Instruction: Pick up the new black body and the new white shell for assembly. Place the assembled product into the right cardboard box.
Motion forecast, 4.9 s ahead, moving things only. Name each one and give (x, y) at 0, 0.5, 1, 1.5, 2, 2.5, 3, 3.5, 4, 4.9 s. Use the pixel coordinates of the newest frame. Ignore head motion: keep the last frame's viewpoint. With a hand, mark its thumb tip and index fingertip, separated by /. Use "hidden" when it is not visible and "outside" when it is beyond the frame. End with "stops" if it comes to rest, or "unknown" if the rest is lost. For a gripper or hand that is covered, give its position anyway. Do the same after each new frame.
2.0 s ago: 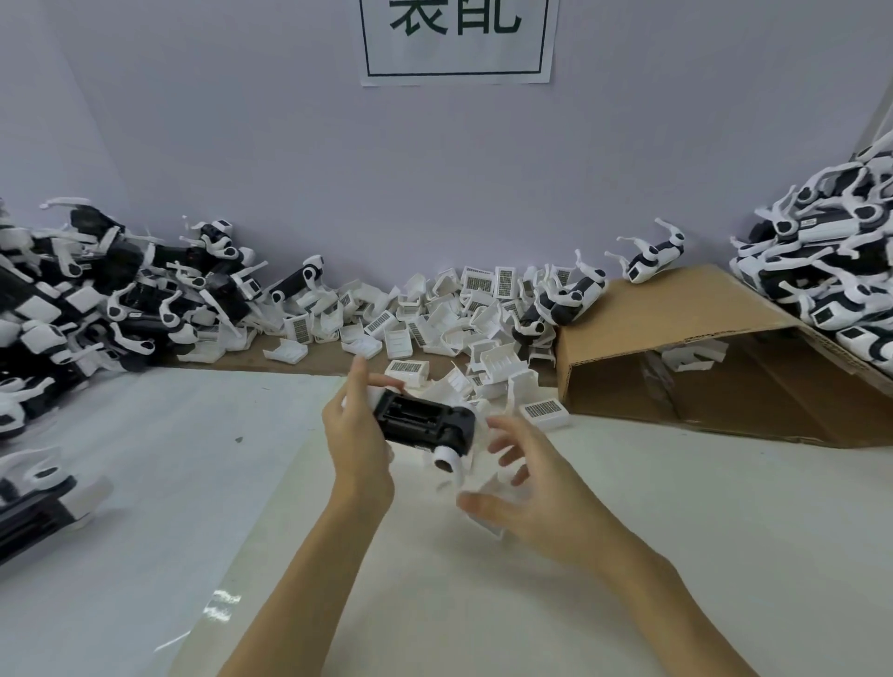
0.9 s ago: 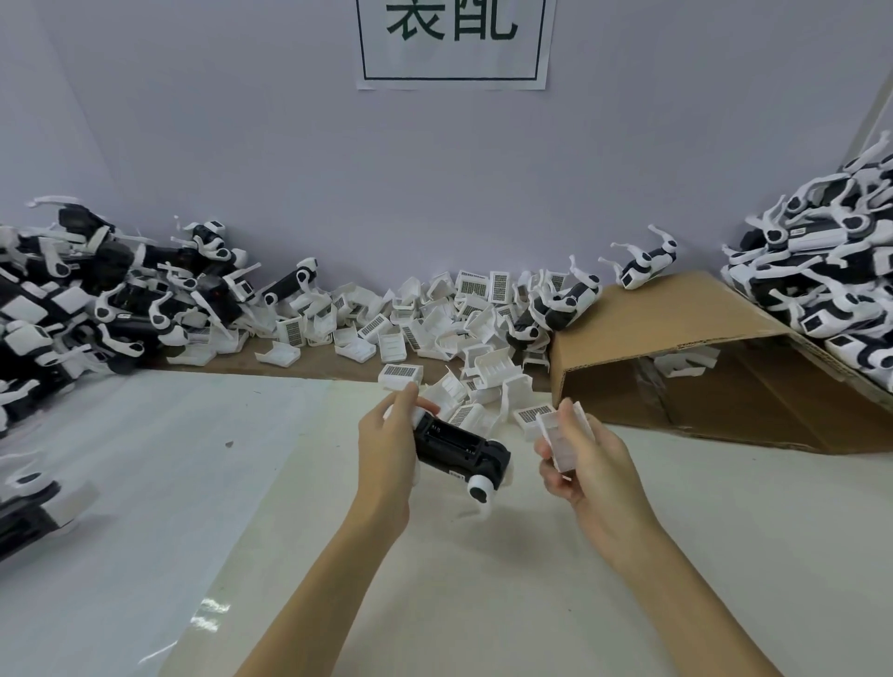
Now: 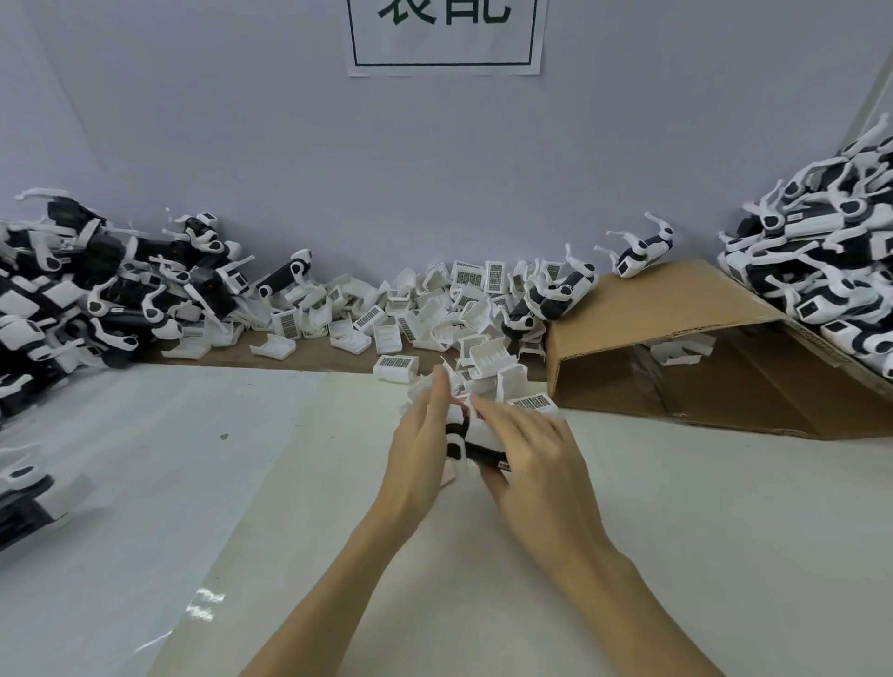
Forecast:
black robot dog body with white legs: (477, 440) (495, 431) (494, 432) (497, 425) (486, 434) (467, 441) (514, 376) hidden hidden hidden
white vented shell: (484, 430) (505, 421) (506, 424) (504, 415) (488, 440) (477, 437) (508, 359) hidden hidden hidden
black robot dog body with white legs: (20, 514) (20, 514) (20, 514) (20, 514) (20, 514) (20, 514) (20, 514) (20, 514) (20, 514) outside
left hand: (438, 362)/(472, 414) (504, 410)/(490, 403) (503, 406)/(484, 417) (479, 387)/(471, 400) (478, 433)/(482, 387) (465, 399)/(448, 415) (374, 359)/(417, 380) (447, 422)/(439, 415) (474, 406)/(463, 394) (83, 468)/(74, 441)
right hand: (477, 460)/(474, 397) (492, 455)/(497, 406) (489, 457)/(494, 413) (521, 449)/(515, 391) (494, 447)/(490, 416) (470, 459)/(480, 411) (520, 396)/(528, 365) (573, 355)/(555, 361) (515, 421)/(496, 423) (503, 428)/(484, 439)

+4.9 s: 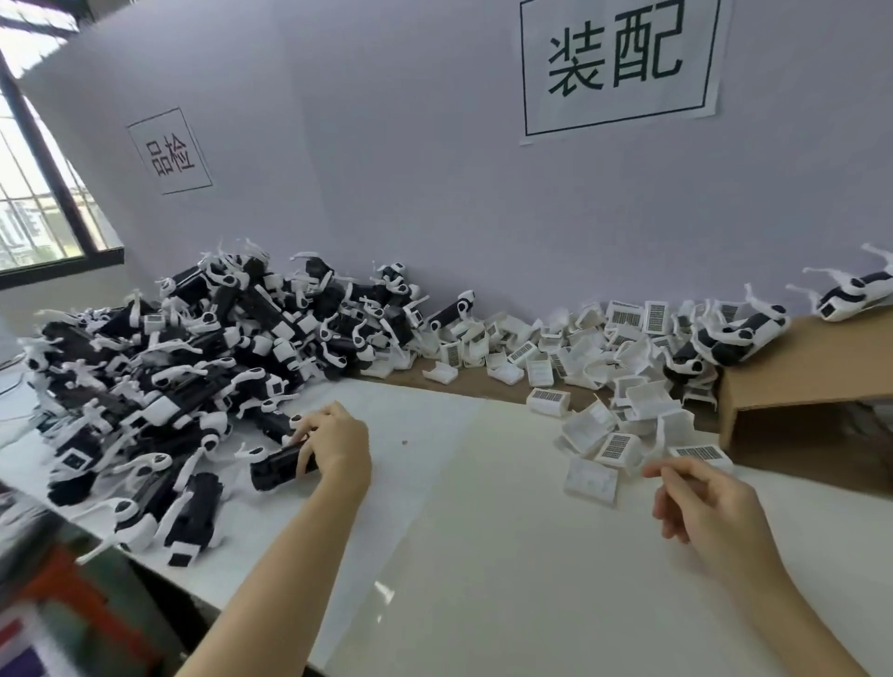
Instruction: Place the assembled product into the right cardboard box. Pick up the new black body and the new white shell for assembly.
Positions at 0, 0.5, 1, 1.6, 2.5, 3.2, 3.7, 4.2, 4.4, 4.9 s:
black robot dog body with white legs: (285, 465) (590, 412) (667, 453) (672, 452) (719, 486) (657, 456) (655, 446) (611, 472) (597, 469) (537, 429)
left hand: (320, 450)/(314, 430) (597, 411)/(603, 394) (601, 407)/(621, 421) (653, 442)/(635, 400) (701, 472)/(718, 442) (590, 404)/(607, 439) (631, 417)/(625, 431) (533, 382)/(589, 432) (512, 383)/(573, 437) (446, 399)/(487, 423)
right hand: (665, 474)/(644, 481) (686, 459)/(676, 448) (723, 435)/(679, 446) (721, 437)/(687, 443) (719, 445)/(679, 489) (705, 443)/(676, 468) (680, 446)/(669, 465) (592, 538)/(625, 464) (585, 534)/(617, 463) (605, 526)/(598, 486)

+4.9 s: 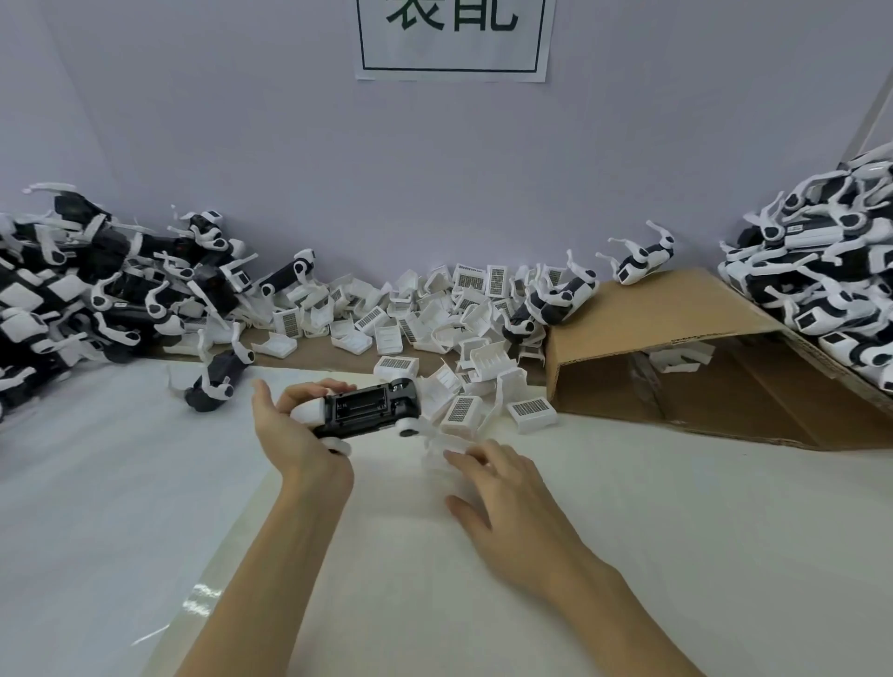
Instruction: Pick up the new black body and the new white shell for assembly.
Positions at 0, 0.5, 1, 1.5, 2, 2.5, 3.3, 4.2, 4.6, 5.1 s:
black robot dog body with white legs: (363, 409) (390, 418) (411, 430) (448, 449) (464, 447) (465, 447) (473, 452) (477, 441) (478, 446) (483, 432)
white vented shell: (449, 449) (497, 443) (521, 403) (490, 416) (473, 432) (472, 433) (481, 437) (483, 427) (476, 438) (483, 436)
left hand: (268, 378)/(320, 402) (303, 378)/(348, 405) (328, 381)/(370, 411) (378, 381)/(419, 422) (462, 385)/(453, 403) (463, 406)/(457, 402) (478, 417)/(459, 412) (464, 392)/(477, 419) (445, 422)/(458, 399) (491, 429)/(460, 389)
right hand: (448, 492)/(442, 452) (483, 451)/(504, 414) (516, 426)/(525, 381) (496, 434)/(507, 373) (488, 449)/(476, 399) (480, 454)/(473, 395) (498, 482)/(481, 407) (489, 459)/(476, 404) (491, 449)/(487, 390) (499, 450)/(515, 422)

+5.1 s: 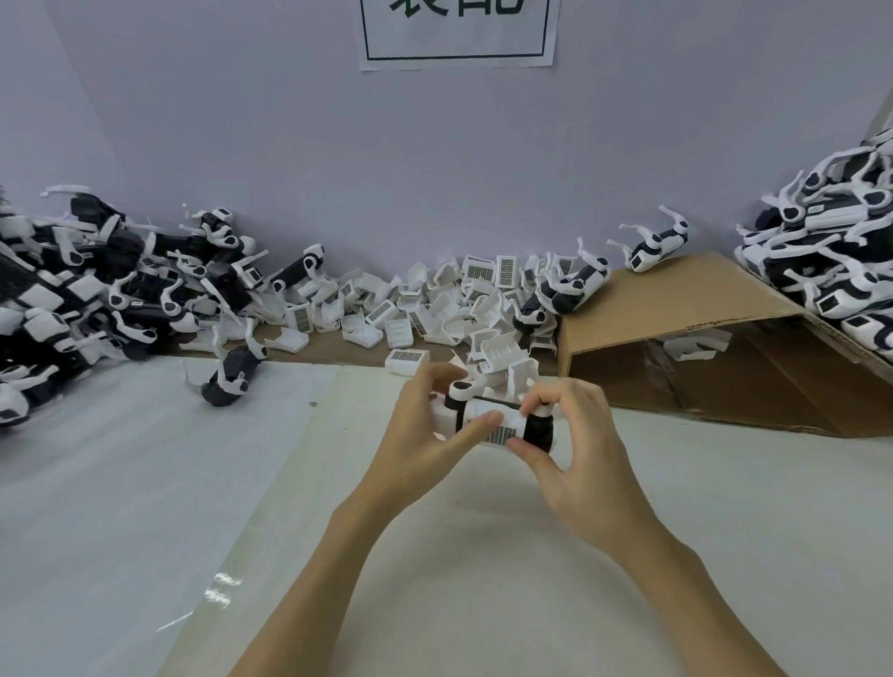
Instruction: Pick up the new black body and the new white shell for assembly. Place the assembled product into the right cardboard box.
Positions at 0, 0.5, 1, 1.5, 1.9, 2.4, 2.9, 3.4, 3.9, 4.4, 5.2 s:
black robot dog body with white legs: (495, 422) (500, 429) (514, 434) (497, 445) (519, 428) (487, 421) outside hidden hidden hidden hidden
white vented shell: (495, 426) (503, 440) (516, 432) (496, 428) (525, 412) (492, 407) hidden hidden hidden hidden hidden
black robot dog body with white legs: (233, 374) (233, 374) (233, 374) (233, 374) (233, 374) (233, 374) (233, 374) (233, 374) (233, 358) (517, 377) (517, 400)
left hand: (502, 418)/(471, 379) (508, 421)/(491, 407) (520, 456)/(508, 385) (479, 407)/(483, 414) (497, 400)/(491, 408) (464, 378)/(461, 394) (436, 374)/(468, 409) (452, 418)/(449, 414) (258, 379)/(231, 331) (478, 400)/(488, 334) (466, 380)/(460, 359)
right hand: (512, 440)/(527, 412) (515, 431)/(515, 409) (532, 415)/(522, 405) (489, 465)/(481, 410) (503, 447)/(513, 403) (501, 443)/(496, 404) (880, 105)/(822, 155) (524, 397)/(503, 397) (520, 397)/(504, 396) (540, 367)/(517, 377) (535, 380)/(506, 403)

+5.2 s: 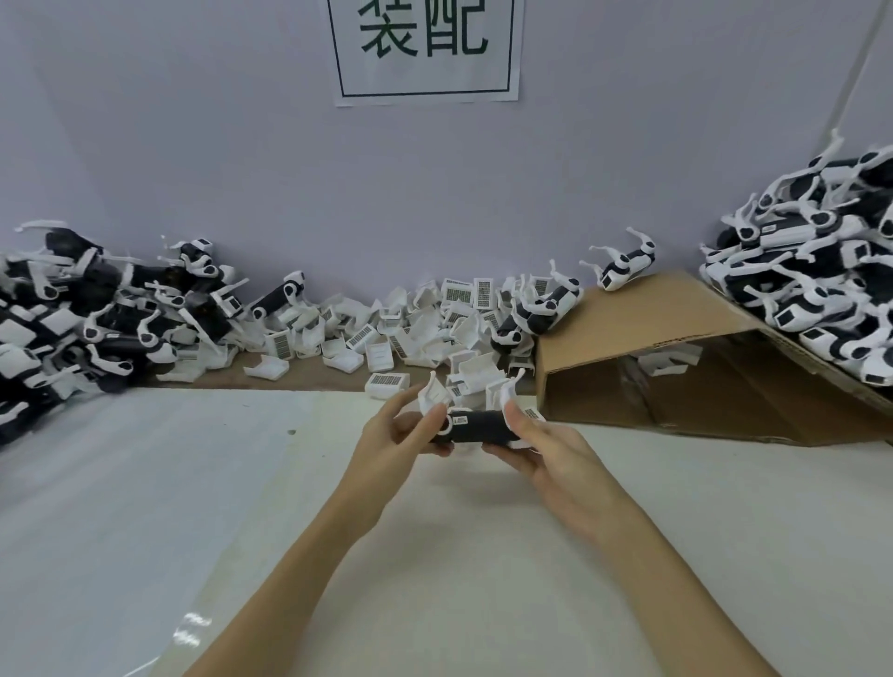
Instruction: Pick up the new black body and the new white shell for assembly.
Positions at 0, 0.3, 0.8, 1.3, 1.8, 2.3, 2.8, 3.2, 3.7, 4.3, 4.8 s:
black robot dog body with white legs: (477, 426) (479, 426) (469, 421) (445, 428) (510, 411) (496, 398) (461, 415) (482, 414) (471, 424) (444, 406) (422, 403)
left hand: (440, 403)/(436, 383) (454, 410)/(439, 384) (445, 459)/(450, 380) (422, 391)/(441, 406) (449, 410)/(474, 407) (464, 410)/(460, 380) (430, 390)/(458, 407) (410, 376)/(478, 392) (488, 456)/(470, 398) (459, 437)/(427, 387) (434, 433)/(406, 379)
right hand: (507, 401)/(481, 425) (512, 398)/(490, 411) (509, 422)/(498, 411) (498, 416)/(479, 415) (524, 396)/(515, 390) (510, 391)/(514, 379) (500, 408)/(490, 385) (510, 396)/(480, 419) (514, 446)/(506, 397) (539, 409)/(527, 382) (520, 449)/(499, 420)

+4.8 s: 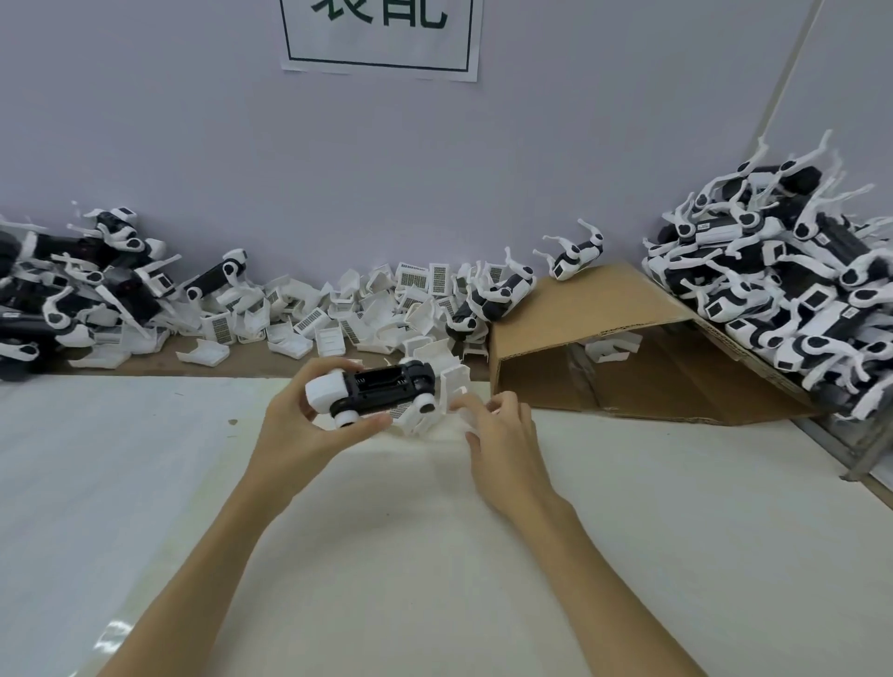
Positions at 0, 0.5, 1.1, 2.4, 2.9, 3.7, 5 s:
black robot dog body with white legs: (378, 389) (395, 402) (406, 410) (428, 432) (433, 435) (430, 429) (415, 424)
white vented shell: (472, 413) (506, 413) (495, 369) (435, 417) (442, 421) (441, 416) (424, 427)
left hand: (389, 420)/(359, 366) (401, 433)/(376, 375) (412, 441)/(389, 382) (419, 402)/(426, 415) (418, 400)/(428, 414) (418, 405)/(414, 412) (406, 405)/(404, 397)
right hand: (474, 435)/(454, 406) (485, 411)/(496, 415) (475, 394)/(487, 354) (421, 450)/(422, 396) (421, 448)/(429, 403) (414, 450)/(421, 378) (411, 444)/(424, 391)

